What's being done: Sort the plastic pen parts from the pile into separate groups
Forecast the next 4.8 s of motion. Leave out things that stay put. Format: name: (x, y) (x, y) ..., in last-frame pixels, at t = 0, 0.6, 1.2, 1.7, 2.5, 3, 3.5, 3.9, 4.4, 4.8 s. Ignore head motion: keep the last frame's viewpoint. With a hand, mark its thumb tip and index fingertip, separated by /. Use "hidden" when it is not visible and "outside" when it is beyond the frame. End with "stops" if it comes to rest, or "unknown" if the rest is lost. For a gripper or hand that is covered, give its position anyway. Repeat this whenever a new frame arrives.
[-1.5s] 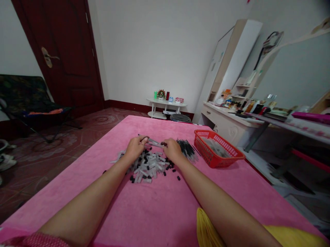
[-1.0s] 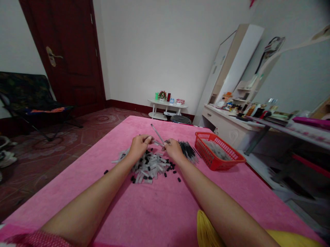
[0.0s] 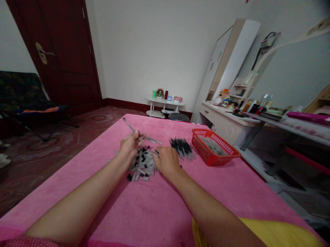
translucent pen barrel: (131, 128) (158, 138) (151, 134) (149, 135) (150, 136) (150, 136) (151, 136) (151, 137) (149, 135) (150, 134)
left hand: (140, 132)/(141, 133) (156, 143)/(157, 140) (158, 136)/(160, 136) (155, 135)/(156, 137) (155, 136)/(155, 138) (156, 136)/(156, 138) (156, 137)/(156, 139) (156, 137)/(156, 139) (154, 135)/(154, 139) (158, 136)/(154, 142)
right hand: (155, 153)/(157, 154) (168, 137)/(167, 134) (163, 138)/(162, 140) (162, 141)/(161, 146) (162, 141)/(161, 148) (160, 143)/(161, 146) (161, 142)/(162, 147) (160, 142)/(161, 148) (157, 149)/(161, 149) (159, 148)/(159, 149)

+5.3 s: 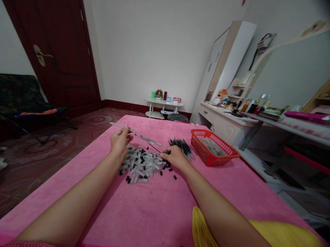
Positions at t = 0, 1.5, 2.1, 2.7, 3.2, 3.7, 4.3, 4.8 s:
translucent pen barrel: (152, 142) (152, 142) (152, 142) (152, 142) (152, 142) (152, 142) (157, 140) (148, 133)
left hand: (128, 124)/(129, 129) (159, 141)/(159, 143) (159, 142)/(159, 144) (158, 142)/(158, 144) (158, 142)/(158, 145) (148, 134)/(148, 135) (142, 131)/(143, 133) (155, 137)/(156, 136)
right hand: (161, 155)/(162, 158) (187, 138)/(190, 142) (167, 155)/(169, 157) (183, 149)/(185, 148) (190, 141)/(192, 142) (182, 140)/(181, 139) (161, 146)/(159, 144) (159, 143)/(160, 144)

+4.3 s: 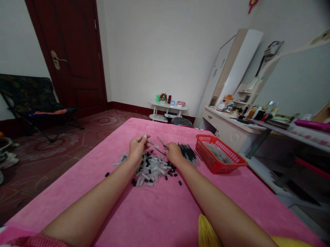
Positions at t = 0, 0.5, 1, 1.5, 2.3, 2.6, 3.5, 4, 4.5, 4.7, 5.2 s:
translucent pen barrel: (163, 143) (156, 137) (155, 140) (157, 135) (166, 149) (166, 149) (166, 150) (167, 150) (166, 150) (166, 150) (176, 139)
left hand: (149, 135)/(150, 137) (162, 141)/(163, 140) (158, 141)/(158, 143) (157, 141)/(158, 140) (155, 151)/(160, 148) (154, 151)/(159, 148) (155, 152)/(159, 149) (155, 152)/(159, 149) (153, 151)/(159, 148) (154, 151)/(159, 149) (160, 142)/(153, 128)
right hand: (166, 150)/(164, 148) (165, 148)/(166, 148) (161, 153)/(162, 159) (161, 156)/(161, 156) (173, 148)/(173, 150) (174, 150)/(173, 151) (173, 150)/(173, 154) (173, 152)/(174, 152) (178, 149)/(179, 148) (178, 146)/(177, 151) (178, 143)/(177, 148)

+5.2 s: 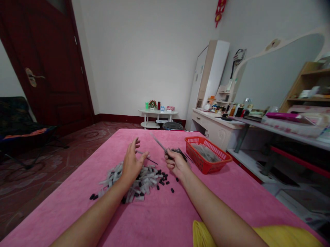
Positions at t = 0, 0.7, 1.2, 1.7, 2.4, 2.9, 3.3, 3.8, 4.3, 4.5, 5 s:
translucent pen barrel: (161, 146) (130, 147) (138, 150) (149, 152) (195, 146) hidden hidden hidden hidden hidden hidden
translucent pen barrel: (141, 153) (141, 153) (141, 153) (141, 153) (141, 153) (141, 153) (141, 153) (131, 154) (123, 150) (117, 156) (137, 149)
left hand: (147, 151)/(139, 138) (131, 144)/(133, 148) (142, 148)/(143, 152) (155, 154)/(157, 158) (149, 152)/(152, 156) (142, 148)/(145, 151) (138, 147)/(141, 149) (130, 144)/(134, 146) (139, 147)/(143, 150) (148, 149)/(150, 147) (152, 153)/(155, 149)
right hand: (165, 149)/(166, 154) (158, 162)/(162, 169) (177, 156)/(181, 157) (156, 163)/(156, 163) (192, 146)/(196, 148) (154, 166)/(149, 161) (159, 165)/(159, 164) (145, 158)/(145, 159) (154, 150)/(153, 149) (154, 154)/(156, 153) (158, 152)/(159, 157)

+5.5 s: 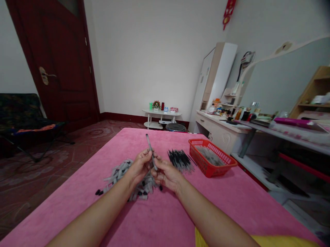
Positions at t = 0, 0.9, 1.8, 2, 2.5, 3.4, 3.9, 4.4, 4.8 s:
translucent pen barrel: (151, 151) (147, 147) (159, 158) (160, 159) (160, 159) (159, 160) (159, 159) (163, 145) (142, 147)
left hand: (155, 153)/(155, 153) (151, 152)/(149, 150) (148, 161)/(153, 159) (148, 161)/(153, 159) (148, 161)/(153, 159) (147, 162)/(153, 160) (148, 162)/(153, 159) (151, 152)/(146, 140) (145, 145)/(147, 149)
right hand: (155, 159)/(152, 165) (153, 171)/(155, 168) (168, 159)/(168, 158) (168, 157)/(169, 161) (168, 158)/(168, 157) (167, 159)/(168, 162) (169, 156)/(170, 156) (169, 152)/(168, 156) (158, 163)/(156, 171)

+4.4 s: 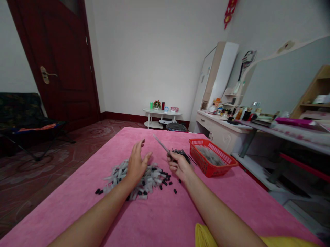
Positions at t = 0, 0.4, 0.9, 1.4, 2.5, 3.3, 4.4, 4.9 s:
translucent pen barrel: (162, 145) (140, 146) (130, 145) (151, 151) (196, 146) hidden hidden hidden
black ink refill: hidden (153, 157) (176, 157) hidden hidden hidden hidden hidden
left hand: (151, 152)/(145, 139) (145, 145)/(146, 149) (134, 142)/(136, 146) (155, 151)/(159, 152) (181, 200)/(183, 191) (179, 193)/(177, 188) (155, 163)/(156, 164) (163, 167)/(165, 165)
right hand: (169, 151)/(168, 156) (157, 163)/(155, 171) (178, 159)/(179, 164) (164, 156)/(165, 158) (191, 148)/(192, 148) (174, 156)/(171, 155) (170, 161)/(167, 159) (174, 167)/(173, 171)

